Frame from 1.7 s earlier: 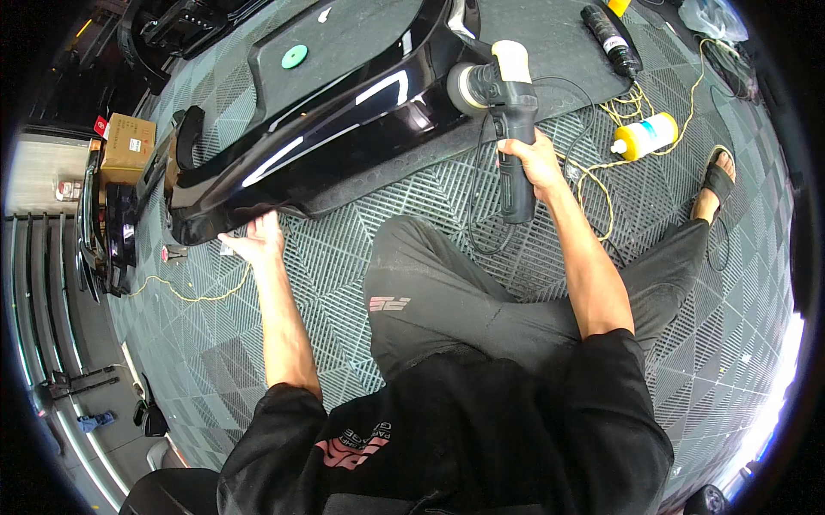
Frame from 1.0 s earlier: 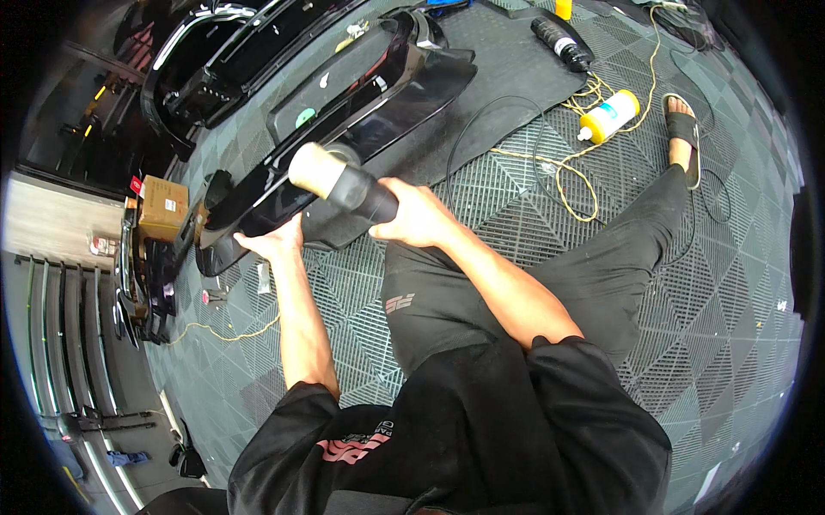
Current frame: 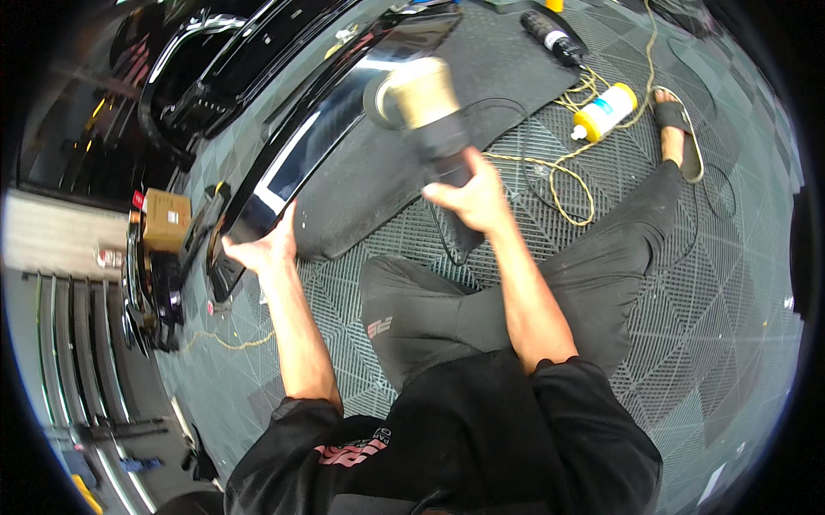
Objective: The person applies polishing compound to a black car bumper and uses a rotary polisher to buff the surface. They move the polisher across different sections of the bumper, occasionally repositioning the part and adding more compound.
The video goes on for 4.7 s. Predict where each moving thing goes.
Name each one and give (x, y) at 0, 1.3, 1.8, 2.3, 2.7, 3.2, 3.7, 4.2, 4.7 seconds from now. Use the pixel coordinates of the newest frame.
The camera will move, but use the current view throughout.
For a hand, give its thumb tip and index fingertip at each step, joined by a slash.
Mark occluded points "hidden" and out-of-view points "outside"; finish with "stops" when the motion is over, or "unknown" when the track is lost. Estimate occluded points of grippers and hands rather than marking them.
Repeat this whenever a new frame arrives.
black rotary polisher with cream-taped head: (441, 144) (522, 64) (522, 46) (517, 81) (469, 132) (360, 255) (488, 142) (499, 137) (401, 235)
glossy black U-shaped car bumper: (309, 139) (350, 120) (354, 120) (352, 165) (314, 201) (333, 195) (355, 237) (372, 242) (357, 212)
left hand: (226, 227)/(240, 196) (223, 239)/(244, 215) (233, 246)/(255, 224) (261, 260)/(281, 235) (265, 264)/(286, 226) (290, 268)/(316, 232) (343, 276)/(363, 252) (358, 276)/(408, 280) (331, 267)/(334, 257)
right hand: (427, 192)/(442, 153) (516, 69)/(512, 76) (520, 51)/(516, 63) (518, 102)/(520, 101) (472, 177)/(475, 154) (385, 282)/(379, 227) (487, 179)/(493, 160) (499, 166)/(506, 156) (420, 266)/(426, 221)

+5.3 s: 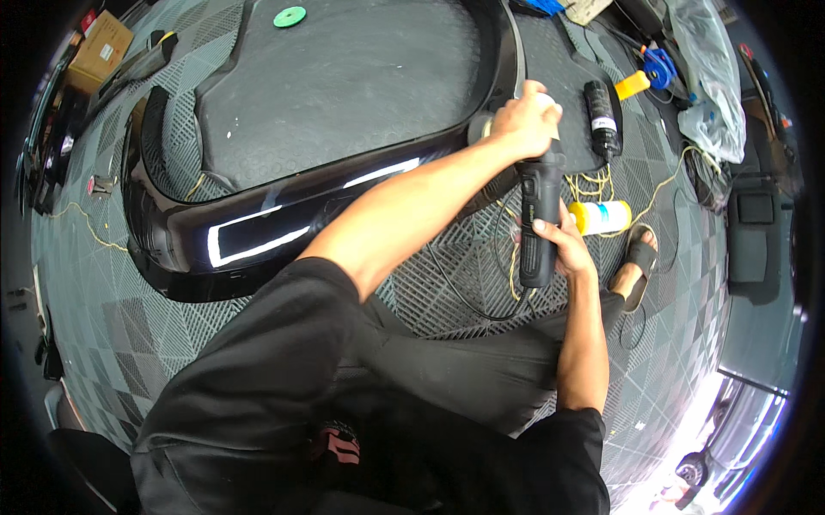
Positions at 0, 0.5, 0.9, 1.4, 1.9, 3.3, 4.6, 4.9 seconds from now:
black rotary polisher with cream-taped head: (539, 178) (536, 175) (555, 90) (476, 164) (235, 238) (246, 272) (219, 244) (175, 229)
left hand: (553, 109)/(534, 91) (536, 114)/(509, 86) (484, 254)/(462, 206) (446, 258)/(440, 234) (233, 245)/(271, 231) (247, 274)/(276, 258) (226, 266)/(259, 244) (163, 307)/(167, 301)
right hand: (533, 224)/(533, 192) (535, 256)/(563, 206) (557, 138)/(574, 109) (487, 262)/(515, 190) (284, 330)/(279, 230) (313, 422)/(305, 290) (261, 347)/(259, 244) (213, 303)/(214, 217)

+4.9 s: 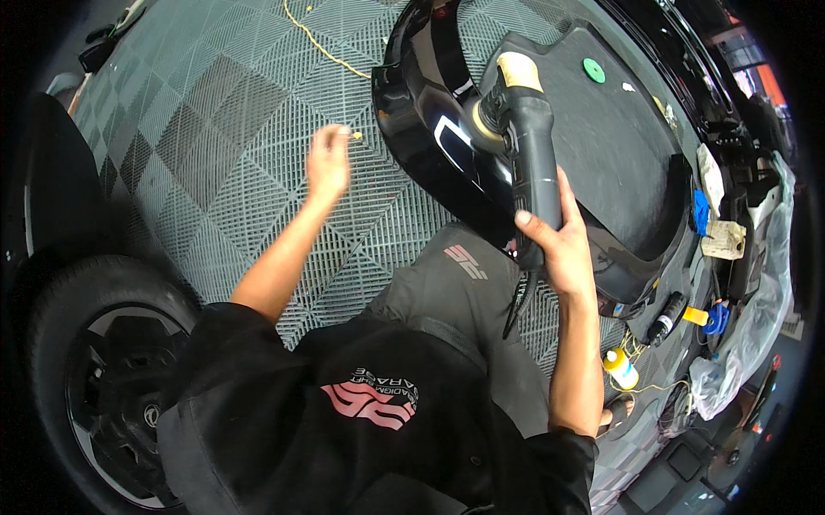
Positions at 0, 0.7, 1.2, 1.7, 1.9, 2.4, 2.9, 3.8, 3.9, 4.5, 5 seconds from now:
black rotary polisher with cream-taped head: (530, 144) (439, 109) (541, 243) (507, 233) (551, 267) (575, 297) (549, 282) (567, 268) (560, 255) (545, 262) (515, 251)
glossy black U-shaped car bumper: (496, 183) (496, 183) (496, 183) (496, 183) (496, 183) (496, 183) (496, 183) (496, 183) (496, 183) (484, 188) (545, 184)
left hand: (344, 133)/(339, 130) (317, 167)/(285, 156) (327, 161)/(308, 157) (414, 203)/(430, 237) (531, 271)/(530, 290) (579, 303)/(572, 308) (554, 279)/(549, 286) (474, 238)/(476, 248) (401, 185)/(415, 203) (406, 155)/(450, 169) (432, 119)/(488, 122)
right hand: (519, 226)/(550, 173) (442, 167)/(475, 108) (516, 334)/(559, 283) (486, 327)/(530, 277) (517, 343)/(558, 305) (521, 400)/(569, 337) (492, 401)/(551, 317) (536, 313)/(573, 271) (526, 304)/(570, 258) (514, 315)/(555, 270) (491, 321)/(547, 261)

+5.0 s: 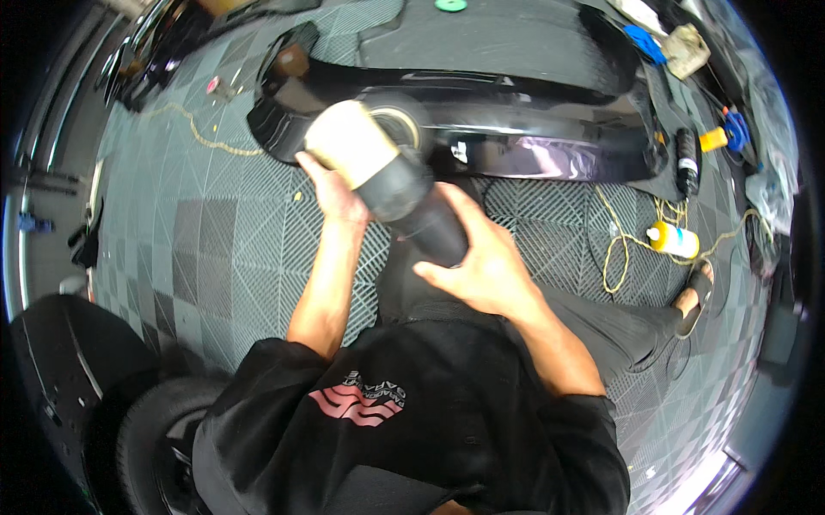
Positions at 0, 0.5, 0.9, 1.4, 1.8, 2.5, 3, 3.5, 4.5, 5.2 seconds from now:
black rotary polisher with cream-taped head: (406, 200) (574, 191) (427, 175) (536, 180) (495, 161) (630, 205) (640, 209) (602, 200) (569, 201) (562, 200)
glossy black U-shaped car bumper: (458, 126) (452, 95) (490, 92) (454, 87) (515, 89) (501, 97) (494, 101) (471, 146) (437, 160) (426, 162)
left hand: (300, 153)/(344, 121) (272, 113)/(336, 78) (264, 114)/(317, 83) (266, 107)/(323, 70) (282, 86)/(324, 64) (253, 89)/(299, 63) (262, 103)/(308, 75) (303, 166)/(337, 145) (275, 170)/(292, 164) (247, 135)/(259, 134)
right hand: (429, 272)/(451, 186) (532, 250)/(573, 194) (435, 262)/(474, 171) (507, 255)/(553, 187) (480, 252)/(528, 173) (610, 225)/(608, 208) (624, 224)/(621, 214) (582, 224)/(592, 203) (550, 244)/(570, 207) (544, 241)/(565, 207)

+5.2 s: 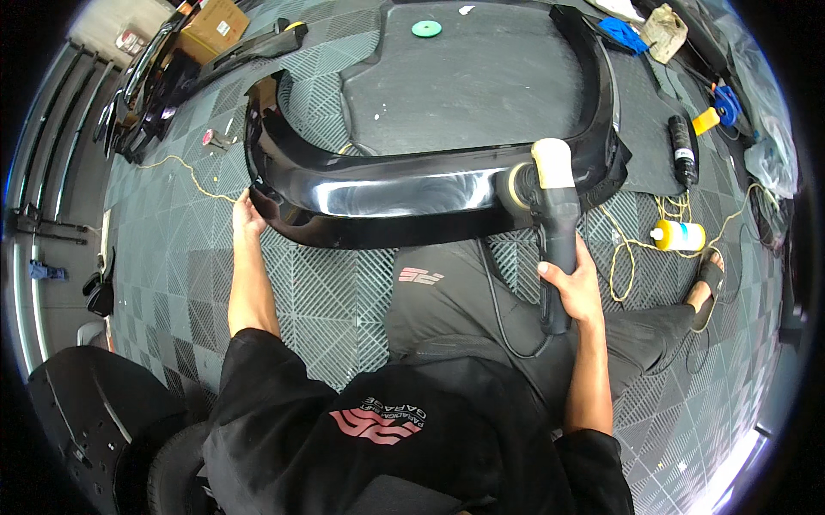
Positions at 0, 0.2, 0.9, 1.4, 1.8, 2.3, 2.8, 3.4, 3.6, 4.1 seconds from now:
black rotary polisher with cream-taped head: (556, 221) (553, 213) (591, 188) (560, 180) (441, 186) (455, 191) (583, 169) (623, 196) (617, 205) (570, 200)
glossy black U-shaped car bumper: (419, 200) (421, 198) (530, 192) stops
left hand: (246, 187)/(257, 185) (243, 192)/(260, 188) (400, 294)/(393, 296) (474, 206)/(473, 185) (413, 102)/(405, 94) (425, 102)/(422, 90) (565, 91)/(558, 76) (635, 126)/(631, 128) (634, 146)/(632, 139) (574, 136)/(570, 115)
right hand: (541, 267)/(560, 227) (535, 257)/(555, 218) (581, 209)/(586, 196) (551, 204)/(563, 184) (436, 216)/(464, 184) (469, 258)/(491, 191) (585, 229)/(611, 186) (605, 241)/(620, 224) (597, 251)/(609, 238) (555, 267)/(581, 239)

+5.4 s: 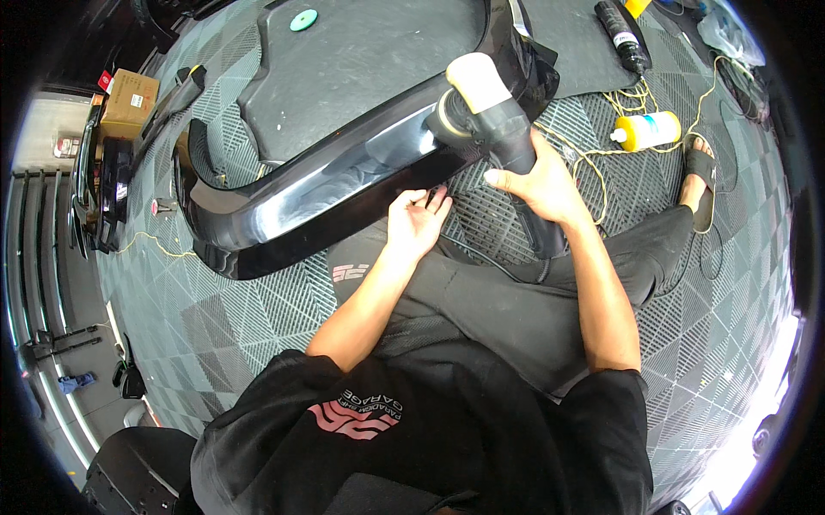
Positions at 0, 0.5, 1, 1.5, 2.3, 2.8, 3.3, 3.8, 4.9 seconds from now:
black rotary polisher with cream-taped head: (505, 139) (471, 159) (487, 145) (463, 172) (580, 99) (596, 102) (546, 123) (589, 70) (514, 7)
glossy black U-shaped car bumper: (367, 180) (362, 180) (361, 171) (350, 138) (378, 117) (383, 113) (379, 121) (411, 139) (398, 162)
left hand: (420, 193)/(428, 188) (422, 207)/(440, 187) (413, 208)/(426, 194) (370, 181)/(401, 152) (305, 185)/(377, 153) (301, 180)/(370, 144) (312, 183)/(378, 154) (329, 193)/(390, 173) (354, 203)/(408, 187)
right hand: (484, 180)/(513, 125) (465, 208)/(492, 133) (473, 192)/(510, 120) (458, 221)/(493, 132) (567, 111)/(566, 102) (576, 116)/(580, 102) (529, 165)/(536, 126) (578, 65)/(579, 76) (504, 23)/(517, 19)

